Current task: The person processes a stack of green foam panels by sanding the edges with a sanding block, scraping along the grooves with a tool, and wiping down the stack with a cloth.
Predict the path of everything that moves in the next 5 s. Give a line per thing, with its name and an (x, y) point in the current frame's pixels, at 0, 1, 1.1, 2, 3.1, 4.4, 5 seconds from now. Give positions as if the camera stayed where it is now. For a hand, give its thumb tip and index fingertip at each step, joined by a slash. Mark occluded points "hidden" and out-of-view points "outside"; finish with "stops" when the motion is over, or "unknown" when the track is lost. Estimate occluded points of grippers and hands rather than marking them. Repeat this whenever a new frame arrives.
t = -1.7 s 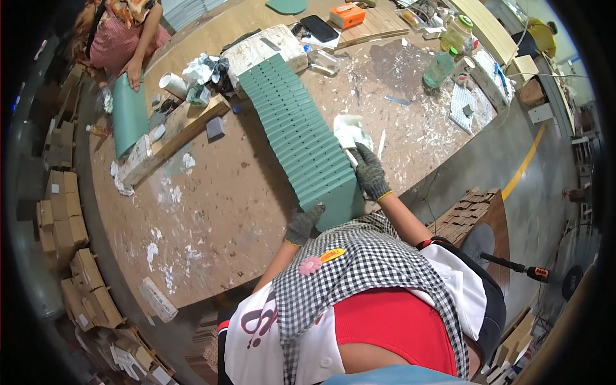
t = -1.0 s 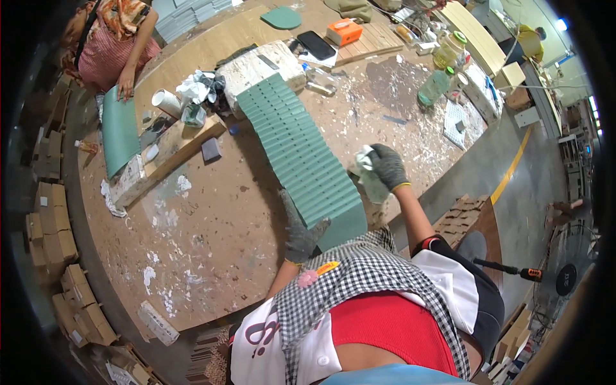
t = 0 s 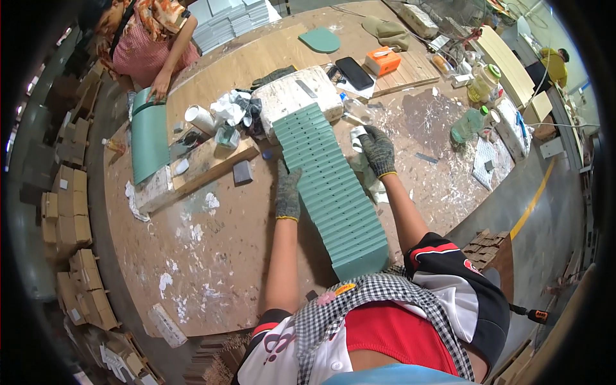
white cloth: (367, 164) (369, 177) stops
thin metal scraper blade: (427, 158) (426, 160) (425, 160) (429, 218) (390, 145) (341, 142) (341, 142)
left hand: (299, 169)/(284, 158) (284, 237)/(275, 224) (284, 245)/(275, 233) (291, 241)/(283, 229) (339, 172)/(319, 148) stops
right hand: (360, 134)/(364, 128) (425, 160)/(429, 154) (426, 162)/(431, 157) (431, 225)/(436, 223) (388, 167)/(384, 161) (353, 147)/(343, 139) (352, 147)/(344, 142)

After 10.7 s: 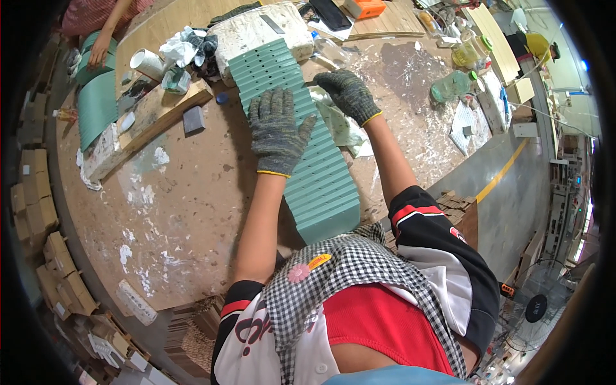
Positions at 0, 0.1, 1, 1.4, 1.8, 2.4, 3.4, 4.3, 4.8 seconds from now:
thin metal scraper blade: (312, 84) (310, 82) (310, 82) (307, 85) (311, 78) (311, 85) (310, 80) (323, 67) (311, 80)
right hand: (321, 85)/(316, 80) (320, 84)/(315, 79) (322, 85)/(316, 81) (318, 86)/(313, 82) (322, 81)/(317, 75) (326, 86)/(316, 80) (326, 84)/(319, 76) (330, 71)/(330, 68) (325, 84)/(320, 77)

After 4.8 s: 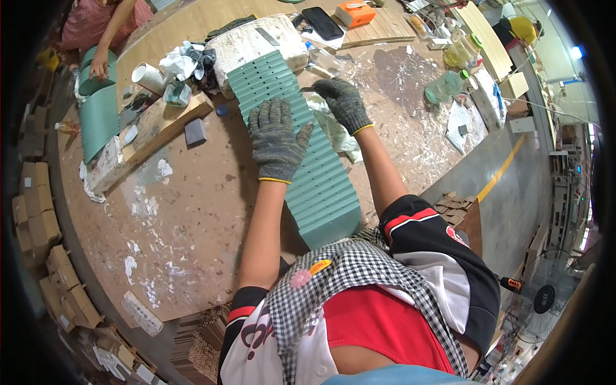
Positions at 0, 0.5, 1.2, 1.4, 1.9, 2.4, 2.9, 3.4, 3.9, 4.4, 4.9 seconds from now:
thin metal scraper blade: (307, 90) (305, 48) (273, 40) (273, 40) (273, 40) (273, 40) (273, 40) (273, 40) (273, 40) (273, 40) (266, 41)
right hand: (321, 93)/(316, 86) (316, 53)/(312, 51) (304, 79)/(301, 67) (294, 93)/(295, 78) (379, 144)/(382, 131) (394, 182)/(406, 176) (393, 179)/(403, 172) (400, 177)/(409, 168) (424, 168)/(416, 166) (352, 139)/(345, 132) (276, 44)/(281, 40)

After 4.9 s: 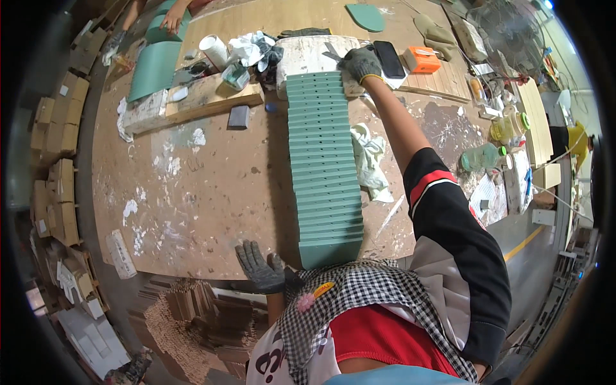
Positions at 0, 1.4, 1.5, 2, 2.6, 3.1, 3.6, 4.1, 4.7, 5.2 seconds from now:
thin metal scraper blade: (334, 57) (312, 115) (310, 115) (317, 84) (418, 126) (346, 75) (346, 72) (346, 70) (345, 71) (349, 67)
right hand: (342, 63)/(348, 61) (328, 112)/(320, 109) (327, 112)/(319, 109) (338, 91)/(335, 85) (409, 135)/(403, 131) (352, 79)/(347, 74) (349, 74)/(345, 71) (350, 76)/(347, 72) (349, 77)/(345, 72) (352, 71)/(351, 67)

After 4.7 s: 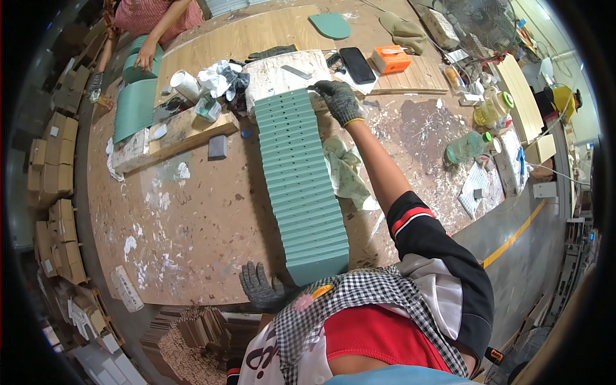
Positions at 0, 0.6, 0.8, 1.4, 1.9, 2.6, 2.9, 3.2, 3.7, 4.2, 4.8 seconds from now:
thin metal scraper blade: (313, 88) (316, 83) (317, 84) (313, 89) (317, 85) (317, 98) (316, 97) (315, 97) (319, 92) (316, 102) (316, 97)
right hand: (319, 92)/(314, 88) (321, 85)/(319, 82) (320, 91)/(318, 87) (321, 92)/(317, 88) (322, 90)/(322, 86) (322, 103)/(321, 98) (320, 101)/(320, 96) (322, 101)/(323, 95) stops

